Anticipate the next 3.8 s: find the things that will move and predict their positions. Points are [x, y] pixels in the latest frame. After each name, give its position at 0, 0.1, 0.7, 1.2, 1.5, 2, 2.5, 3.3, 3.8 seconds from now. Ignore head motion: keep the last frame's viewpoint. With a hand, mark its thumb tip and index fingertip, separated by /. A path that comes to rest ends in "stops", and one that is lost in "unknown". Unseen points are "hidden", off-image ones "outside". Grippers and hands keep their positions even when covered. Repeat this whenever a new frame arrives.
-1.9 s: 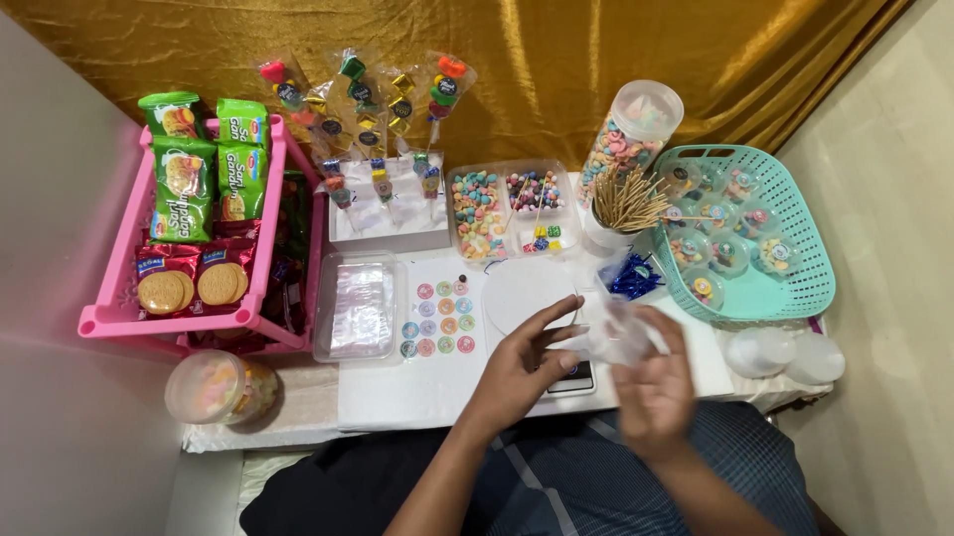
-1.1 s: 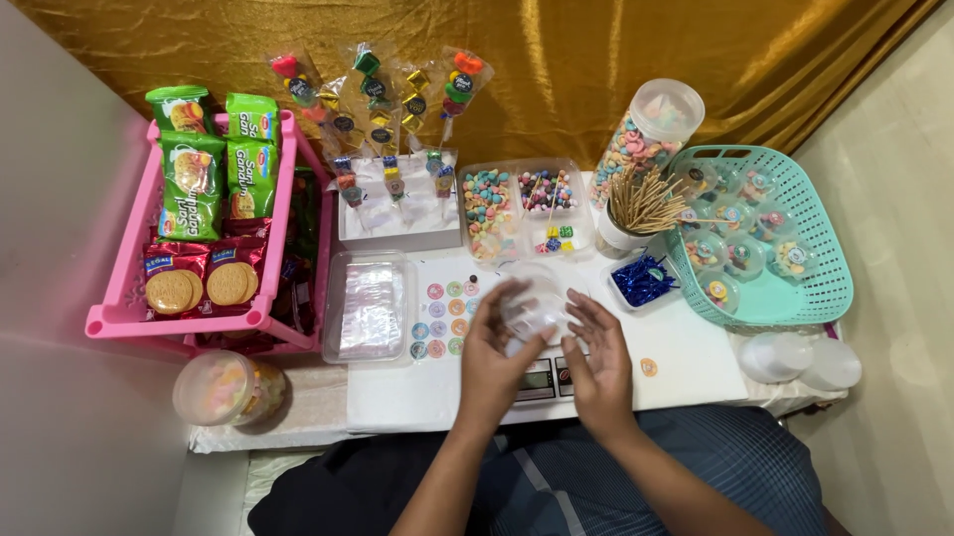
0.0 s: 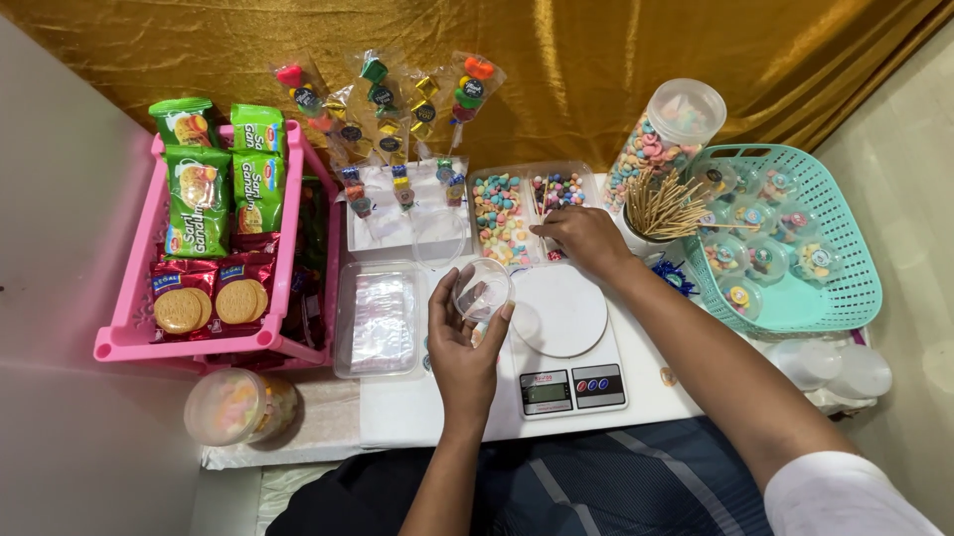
pair of thin wooden sticks: [544, 203] [545, 201] [549, 178] [539, 221] [540, 224] [551, 212] [550, 220] [541, 228] [550, 224]
left hand: [514, 307]/[454, 272] [516, 308]/[458, 272] [518, 309]/[461, 272] [527, 313]/[472, 275] [529, 313]/[474, 276] [524, 311]/[467, 274] [504, 304]/[447, 269] [496, 300]/[439, 267] [507, 306]/[452, 270]
right hand: [556, 232]/[538, 234] [556, 233]/[540, 236] [538, 184]/[561, 136] [517, 224]/[512, 211] [516, 232]/[514, 210] [533, 229]/[531, 198] [543, 214]/[542, 205] [522, 232]/[521, 228] [550, 221]/[554, 216]

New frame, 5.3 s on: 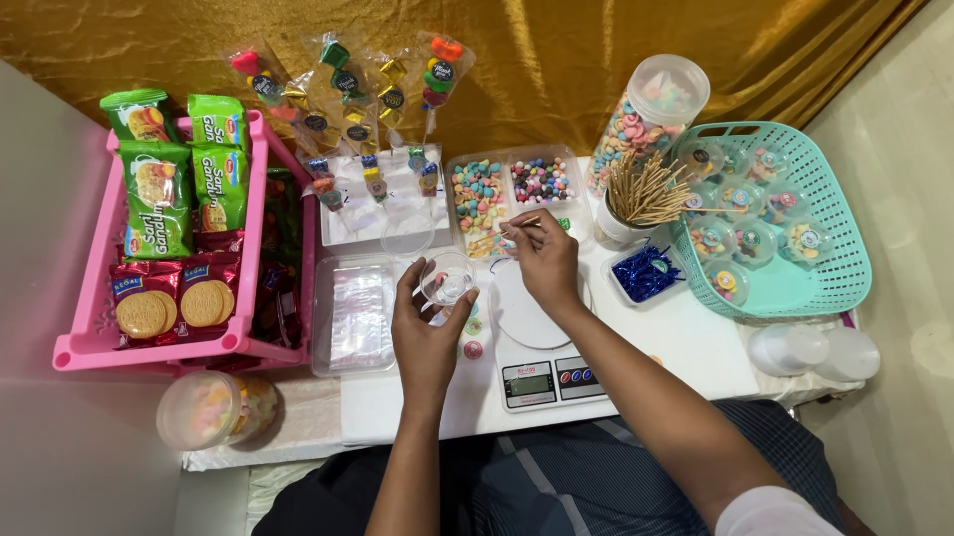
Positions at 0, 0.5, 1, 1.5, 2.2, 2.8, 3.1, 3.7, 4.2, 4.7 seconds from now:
pair of thin wooden sticks: [516, 228] [514, 226] [550, 204] [516, 231] [537, 216] [493, 254] [495, 253] [537, 206] [508, 226] [535, 214]
right hand: [510, 226]/[510, 223] [523, 215]/[531, 208] [536, 202]/[541, 198] [510, 230]/[510, 227] [545, 205]/[550, 202] [497, 251]/[500, 245] [501, 246]/[502, 241] [537, 205]/[540, 201] [503, 230]/[499, 225] [540, 212]/[545, 208]

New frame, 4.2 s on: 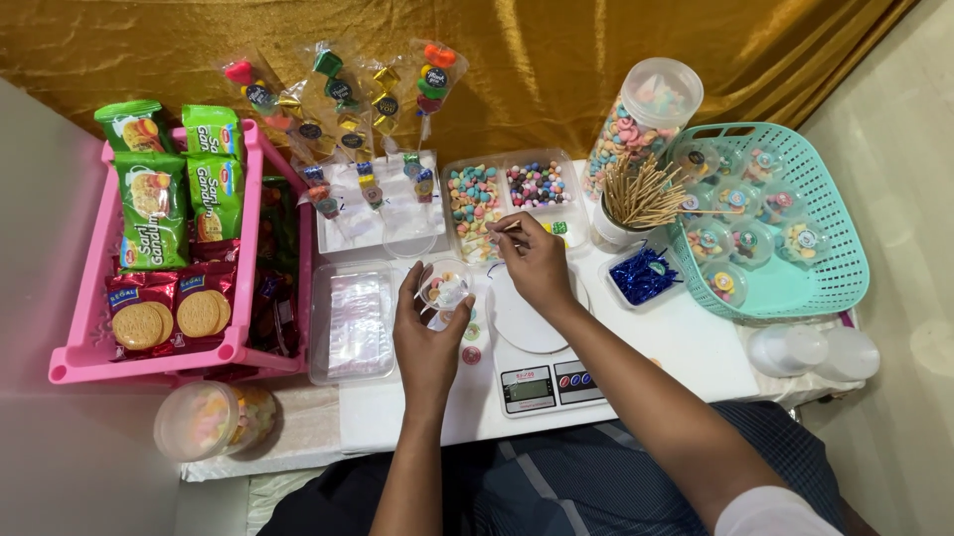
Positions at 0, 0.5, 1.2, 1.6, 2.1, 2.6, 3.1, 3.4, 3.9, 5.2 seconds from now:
pair of thin wooden sticks: [504, 231] [531, 219] [520, 236] [515, 195] [506, 199] [542, 218] [531, 226] [522, 197] [482, 194] [545, 208]
right hand: [499, 235]/[495, 230] [536, 216]/[540, 212] [506, 240]/[511, 227] [512, 196]/[513, 194] [506, 201]/[502, 198] [532, 216]/[542, 208] [518, 227]/[525, 215] [519, 194]/[526, 190] [481, 196]/[472, 194] [533, 210]/[541, 206]

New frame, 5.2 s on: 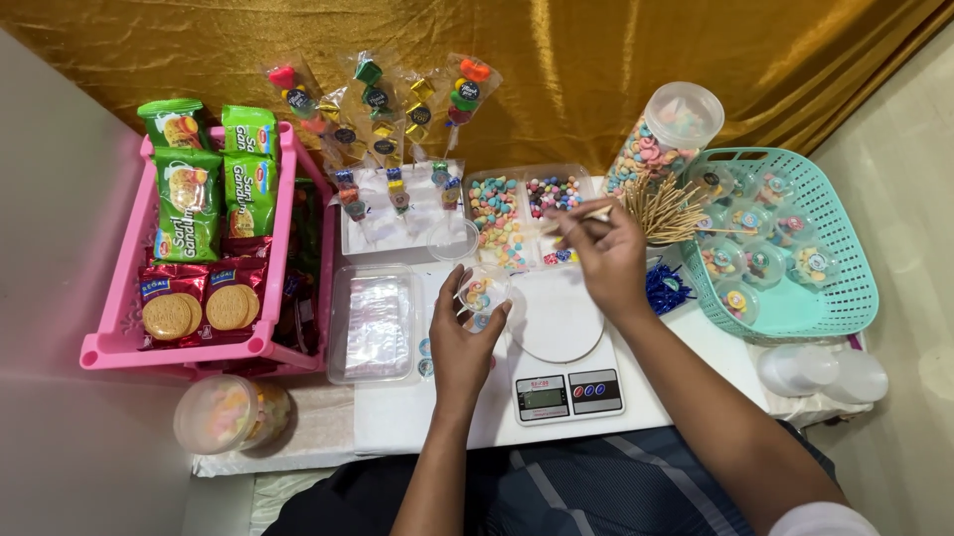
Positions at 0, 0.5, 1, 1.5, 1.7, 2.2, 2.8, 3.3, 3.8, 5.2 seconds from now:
pair of thin wooden sticks: [571, 219] [538, 197] [549, 206] [522, 270] [546, 245] [539, 189] [543, 189] [537, 192] [551, 189] [527, 207]
right hand: [559, 220]/[567, 216] [546, 198]/[543, 193] [560, 199]/[565, 194] [531, 265]/[531, 259] [542, 246]/[547, 235] [544, 187]/[542, 183] [552, 186]/[551, 181] [537, 191]/[533, 191] [555, 186]/[558, 183] [529, 211]/[521, 207]

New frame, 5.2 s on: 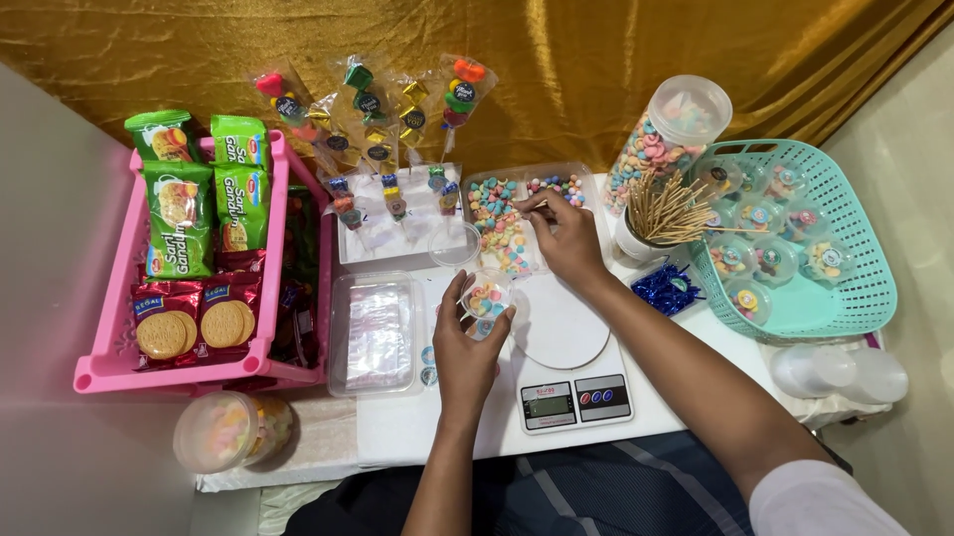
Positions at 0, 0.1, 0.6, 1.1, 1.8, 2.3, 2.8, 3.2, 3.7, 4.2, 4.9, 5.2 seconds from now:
pair of thin wooden sticks: [528, 208] [526, 208] [536, 215] [539, 246] [540, 236] [535, 247] [519, 213] [516, 216] [539, 215] [519, 224] [549, 234] [521, 271]
right hand: [530, 212]/[521, 208] [529, 213]/[521, 210] [538, 213]/[533, 210] [558, 229]/[566, 219] [551, 231]/[547, 223] [535, 250]/[527, 245] [518, 216]/[512, 213] [520, 218]/[515, 214] [535, 216]/[539, 213] [519, 221]/[515, 218] [546, 230]/[554, 222] [531, 265]/[527, 256]

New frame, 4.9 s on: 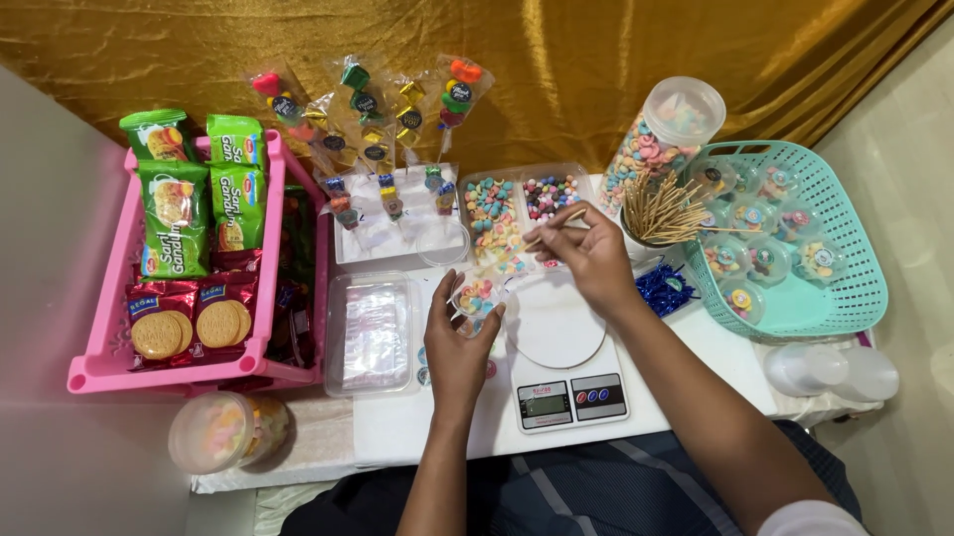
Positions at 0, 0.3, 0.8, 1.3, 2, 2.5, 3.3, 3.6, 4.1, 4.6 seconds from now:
pair of thin wooden sticks: [544, 234] [517, 270] [555, 209] [519, 211] [560, 221] [563, 219] [530, 206] [533, 209] [552, 234] [563, 215]
right hand: [541, 230]/[549, 222] [526, 265]/[522, 256] [551, 211]/[551, 205] [522, 217]/[513, 213] [554, 215]/[564, 211] [553, 220]/[558, 210] [537, 207]/[529, 205] [549, 206]/[546, 201] [559, 223]/[565, 216] [574, 207]/[580, 202]

